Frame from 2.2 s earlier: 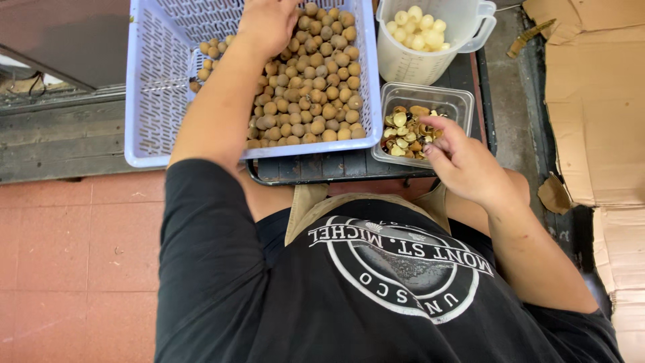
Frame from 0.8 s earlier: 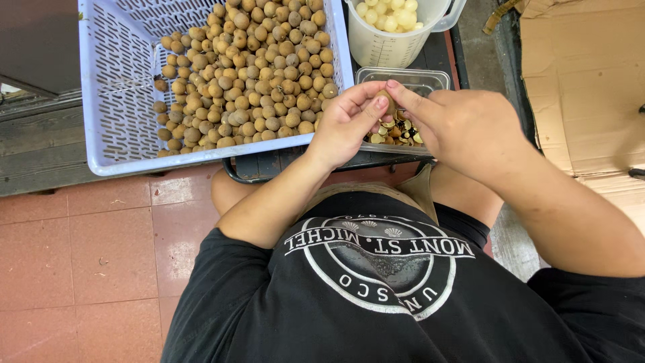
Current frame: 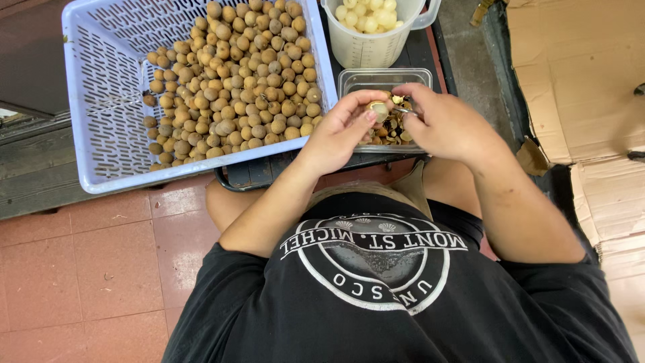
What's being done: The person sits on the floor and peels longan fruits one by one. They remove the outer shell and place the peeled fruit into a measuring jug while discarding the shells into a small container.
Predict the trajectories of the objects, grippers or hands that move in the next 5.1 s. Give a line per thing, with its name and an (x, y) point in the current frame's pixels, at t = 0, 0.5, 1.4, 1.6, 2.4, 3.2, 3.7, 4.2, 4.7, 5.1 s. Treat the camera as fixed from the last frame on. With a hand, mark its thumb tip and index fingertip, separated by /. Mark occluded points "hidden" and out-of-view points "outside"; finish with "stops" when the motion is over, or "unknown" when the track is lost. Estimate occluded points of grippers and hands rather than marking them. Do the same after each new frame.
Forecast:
small metal pitting tool: (401, 109) (400, 115) (393, 103) (392, 103) (387, 103) (375, 112) (378, 103) (394, 98) stops
longan fruit: (378, 111) (381, 111) (377, 98) (379, 97) (377, 98) (366, 109) (360, 101) (360, 91) (367, 93) (370, 94)
left hand: (371, 116)/(384, 101) (383, 119)/(387, 98) (375, 114)/(374, 84) (379, 112)/(378, 83) (373, 96)/(383, 87) (360, 79)/(365, 117) (357, 78)/(361, 109) (357, 100)/(367, 72) (363, 105)/(369, 73) (358, 95)/(367, 76)
right hand: (411, 122)/(402, 93) (408, 124)/(407, 117) (404, 115)/(399, 102) (400, 113)/(397, 100) (398, 114)/(400, 105) (378, 110)/(373, 125) (386, 104)/(377, 117) (400, 105)/(394, 93) (384, 108)/(369, 85) (389, 99)/(377, 79)

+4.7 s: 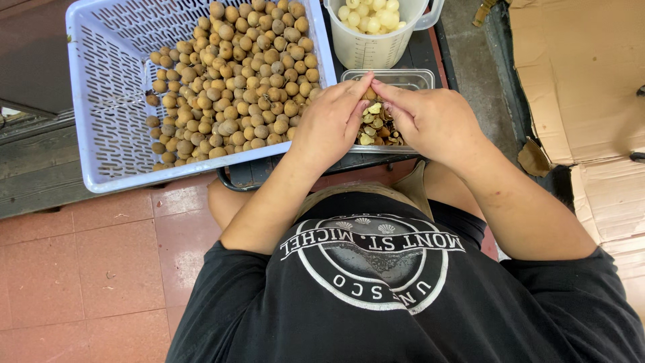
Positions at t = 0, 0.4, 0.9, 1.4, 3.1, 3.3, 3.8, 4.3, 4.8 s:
small metal pitting tool: (396, 96) (395, 95) (394, 93) hidden hidden (419, 10) (398, 52) (370, 111) (380, 107)
longan fruit: (370, 93) (372, 93) (381, 90) (380, 107) hidden hidden hidden hidden hidden
longan fruit: hidden hidden hidden hidden hidden hidden (286, 21) (350, 95) (362, 102)
left hand: (365, 105)/(371, 73) (360, 95)/(369, 75) (368, 96)/(375, 73) (372, 102)/(379, 91) (369, 108)/(366, 73) (278, 28)/(281, 23) (278, 26)/(290, 8) (340, 90)/(363, 75) (354, 95)/(376, 90)
right hand: (387, 108)/(371, 85) (392, 99)/(379, 79) (397, 96)/(385, 75) (393, 113)/(374, 88) unknown

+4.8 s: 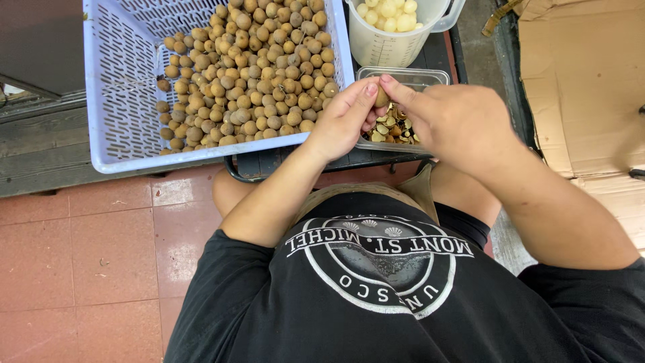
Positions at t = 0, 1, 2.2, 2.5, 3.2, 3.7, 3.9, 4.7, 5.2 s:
small metal pitting tool: (400, 101) (412, 97) (399, 98) (396, 105) (402, 100) (402, 117) (399, 105) (403, 102) (405, 97)
longan fruit: (381, 96) (385, 130) (383, 94) (385, 100) (393, 96) (391, 109) (384, 100) (390, 90) (390, 89)
left hand: (372, 88)/(394, 85) (382, 111)/(392, 135) (380, 102)/(389, 75) (380, 102)/(391, 88) (389, 96)/(392, 90) (389, 84)/(379, 114) (382, 72)/(385, 111) (384, 99)/(395, 68) (376, 92)/(386, 75)
right hand: (415, 112)/(381, 80) (416, 101)/(404, 85) (411, 110)/(404, 101) (407, 115)/(405, 103) (411, 111)/(417, 105) (408, 120)/(406, 126) (406, 105)/(397, 120) (413, 108)/(396, 79) (410, 100)/(397, 81)

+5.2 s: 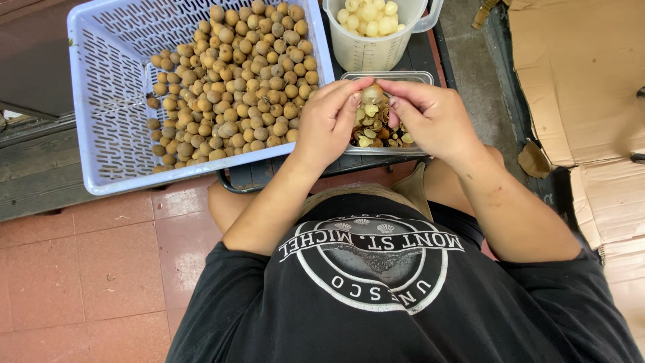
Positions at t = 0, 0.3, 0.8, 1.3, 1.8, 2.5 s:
small metal pitting tool: (389, 100) (390, 97) hidden hidden hidden (403, 116)
longan fruit: (372, 94) (379, 93) (373, 99) (391, 104) (393, 105) (392, 113)
left hand: (358, 97)/(367, 80) (366, 99)/(372, 75) (374, 102)/(373, 91) (383, 103)/(385, 94) (383, 101)/(386, 90) (376, 117)/(382, 106)
right hand: (393, 103)/(379, 85) (398, 102)/(385, 87) (396, 109)/(375, 85) (402, 108)/(388, 85) (404, 109)/(391, 84) (404, 118)/(389, 94)

